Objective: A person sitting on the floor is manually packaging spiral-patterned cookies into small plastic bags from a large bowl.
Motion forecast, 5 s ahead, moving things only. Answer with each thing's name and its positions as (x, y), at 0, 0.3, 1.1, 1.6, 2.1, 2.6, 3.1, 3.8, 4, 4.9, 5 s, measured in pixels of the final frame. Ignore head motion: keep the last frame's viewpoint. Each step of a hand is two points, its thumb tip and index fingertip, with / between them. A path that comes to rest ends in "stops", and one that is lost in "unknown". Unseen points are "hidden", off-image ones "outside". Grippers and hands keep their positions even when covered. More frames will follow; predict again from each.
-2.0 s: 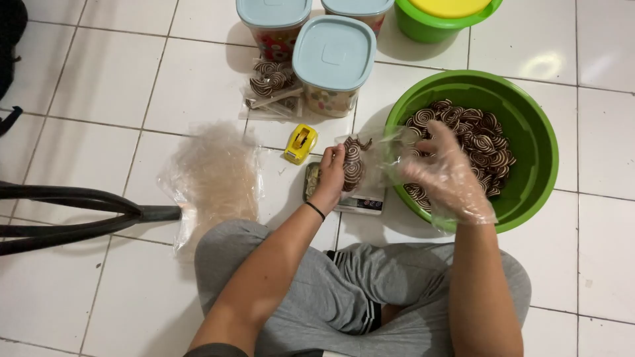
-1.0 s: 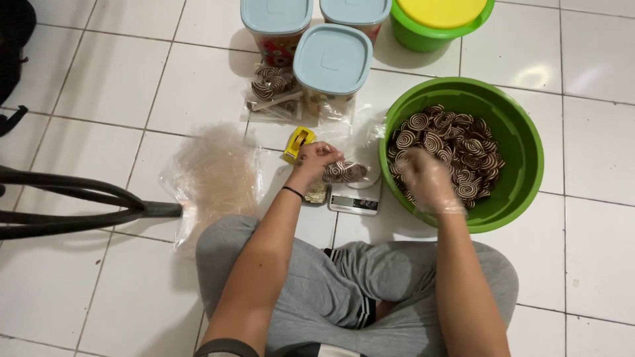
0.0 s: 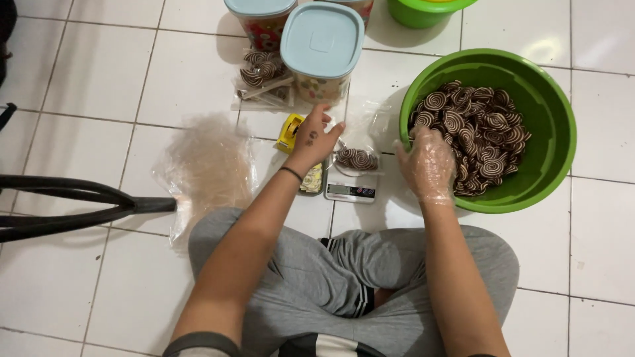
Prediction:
clear plastic bag of spiral cookies: (357, 155) (358, 155) (353, 146) (336, 145) (344, 147) (316, 137) (241, 107) (244, 110) (244, 108) (260, 112) (263, 112)
left hand: (343, 124)/(329, 108) (337, 147)/(328, 143) (335, 132)/(309, 125) (313, 118)/(317, 130) (316, 117)/(328, 128) (287, 108)/(294, 120) (191, 94)/(216, 101) (198, 92)/(224, 101) (198, 92)/(224, 100) (219, 91)/(242, 99) (223, 90)/(245, 100)
right hand: (401, 144)/(414, 137) (378, 156)/(384, 148) (363, 143)/(363, 140) (352, 157)/(357, 152) (399, 131)/(399, 135) (410, 122)/(413, 119) (389, 157)/(398, 135) (320, 170)/(323, 166) (322, 171)/(324, 166) (322, 163)/(326, 162) (320, 164)/(325, 162)

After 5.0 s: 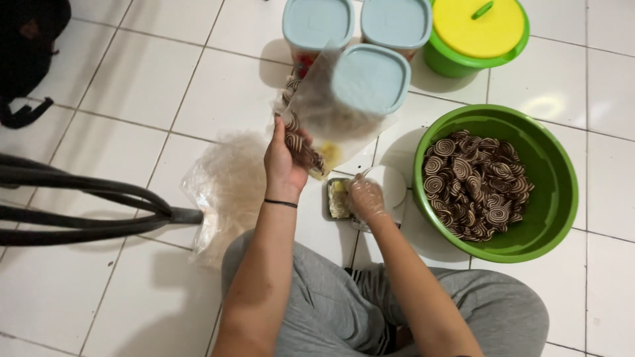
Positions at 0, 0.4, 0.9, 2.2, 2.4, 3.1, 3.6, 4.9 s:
clear plastic bag of spiral cookies: (309, 140) (314, 147) (322, 148) (323, 151) (326, 155) (367, 187) (368, 188) (362, 191)
small yellow and white label: hidden hidden hidden (354, 183) (393, 167) (383, 190) (381, 187) hidden
left hand: (275, 116)/(292, 126) (281, 118)/(296, 129) (290, 121)/(304, 133) (292, 124)/(307, 134) (299, 128)/(314, 139) (363, 157)/(364, 175) (356, 154)/(363, 165) (327, 158)/(351, 172)
right hand: (348, 193)/(352, 191) (350, 195)/(352, 197) (346, 197)/(349, 201) (354, 191)/(355, 186) (399, 167)/(397, 169) (389, 196)/(392, 193) (386, 196)/(391, 193) (409, 202)/(402, 200)

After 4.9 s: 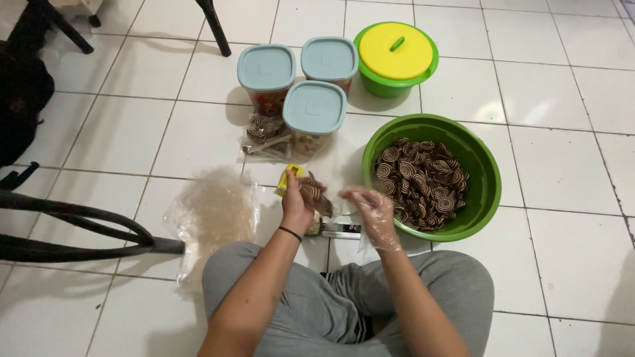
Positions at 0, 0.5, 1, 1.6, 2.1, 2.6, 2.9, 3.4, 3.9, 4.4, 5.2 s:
clear plastic bag of spiral cookies: (319, 195) (349, 223) (349, 218) (347, 215) (343, 202) (346, 211) (346, 215) (353, 212) (362, 206) (353, 207) (347, 203)
small yellow and white label: hidden hidden (344, 225) (342, 222) (337, 210) (342, 217) (343, 220) (355, 223) hidden hidden hidden
left hand: (285, 170)/(307, 181) (336, 203)/(341, 206) (324, 189)/(329, 202) (322, 186)/(326, 195) (309, 178)/(319, 187) (320, 181)/(329, 189) (325, 182)/(334, 190) (341, 190)/(346, 193) (338, 200)/(340, 198) (334, 186)/(344, 178) (329, 181)/(336, 181)
right hand: (350, 191)/(346, 191) (364, 211)/(366, 194) (360, 216)/(360, 213) (366, 218)/(366, 217) (374, 210)/(375, 207) (370, 203)/(373, 202) (383, 197)/(385, 201) (376, 190)/(375, 187) (384, 180)/(383, 182) (371, 197)/(370, 193) (392, 187)/(372, 185)

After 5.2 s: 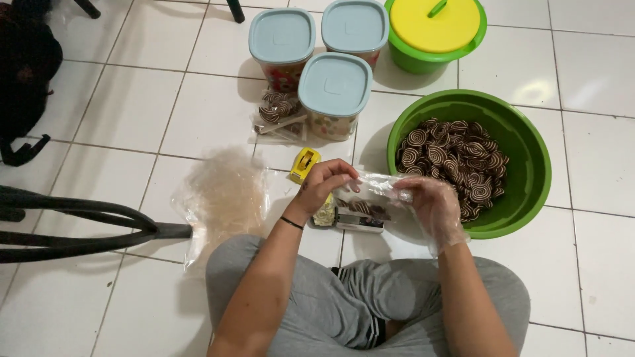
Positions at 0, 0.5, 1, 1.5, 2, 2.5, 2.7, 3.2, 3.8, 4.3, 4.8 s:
clear plastic bag of spiral cookies: (369, 201) (370, 201) (368, 210) (362, 201) (370, 212) (371, 217) (371, 217) (370, 215) (371, 220) (364, 212) (367, 199)
left hand: (351, 176)/(358, 176) (353, 187)/(353, 168) (359, 200)/(362, 198) (337, 174)/(346, 180) (411, 240)/(388, 234) (408, 241)/(391, 250) (418, 235)/(390, 230) (410, 234)/(401, 241) (408, 236)/(396, 246) (354, 169)/(359, 171) (355, 180)/(354, 164)
right hand: (422, 186)/(399, 181) (398, 188)/(401, 179) (377, 207)/(379, 200) (413, 183)/(409, 176) (446, 168)/(412, 150) (434, 160)/(419, 141) (395, 184)/(415, 141) (413, 179)/(417, 143) (470, 173)/(429, 141) (402, 201)/(380, 172) (391, 185)/(393, 179)

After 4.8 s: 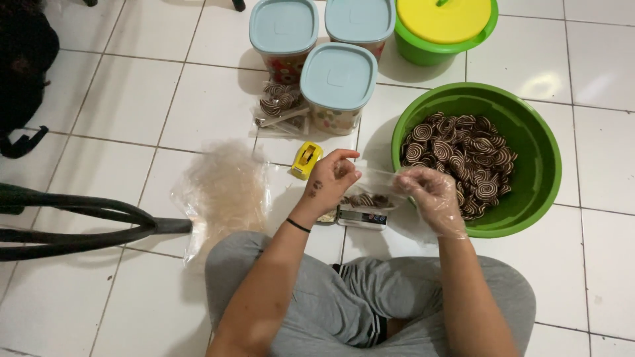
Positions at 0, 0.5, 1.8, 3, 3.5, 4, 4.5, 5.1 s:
left hand: (358, 176)/(357, 158) (363, 170)/(363, 170) (355, 180)/(361, 178) (356, 173)/(358, 167) (347, 174)/(357, 169) (356, 178)/(358, 171) (361, 185)/(364, 179) (354, 178)/(361, 174)
right hand: (396, 181)/(398, 175) (413, 173)/(410, 171) (404, 187)/(402, 180) (407, 179)/(408, 172) (412, 189)/(410, 179) (409, 185)/(408, 177) (397, 191)/(398, 183) (407, 189)/(404, 183)

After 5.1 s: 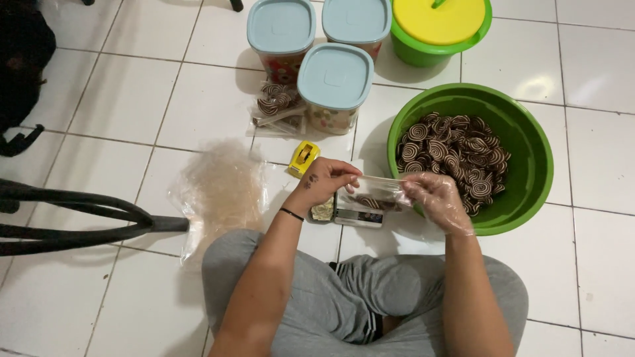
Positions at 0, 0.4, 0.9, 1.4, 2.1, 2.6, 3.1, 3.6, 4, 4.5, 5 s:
clear plastic bag of spiral cookies: (377, 196) (375, 193) (373, 190) (375, 197) (375, 195) (373, 199) (368, 206) (352, 222) (334, 170) (318, 168) (316, 172)
small yellow and white label: hidden hidden hidden hidden hidden (376, 201) (370, 209) (357, 228) hidden hidden hidden
left hand: (353, 179)/(359, 175) (347, 174)/(356, 176) (355, 179)/(349, 178) (358, 175)/(365, 169) (362, 178)/(365, 165) (352, 176)/(360, 172) (355, 188)/(359, 177) (343, 202)/(339, 204) (295, 164)/(293, 163) (297, 166)/(300, 169) (289, 162)/(293, 168)
right hand: (404, 190)/(402, 184) (410, 193)/(403, 182) (398, 190)/(397, 181) (406, 186)/(403, 178) (401, 191)/(400, 184) (408, 193)/(401, 184) (392, 201)/(390, 191) (364, 218)/(363, 212) (340, 170)/(335, 156) (300, 157)/(312, 152) (300, 156)/(306, 152)

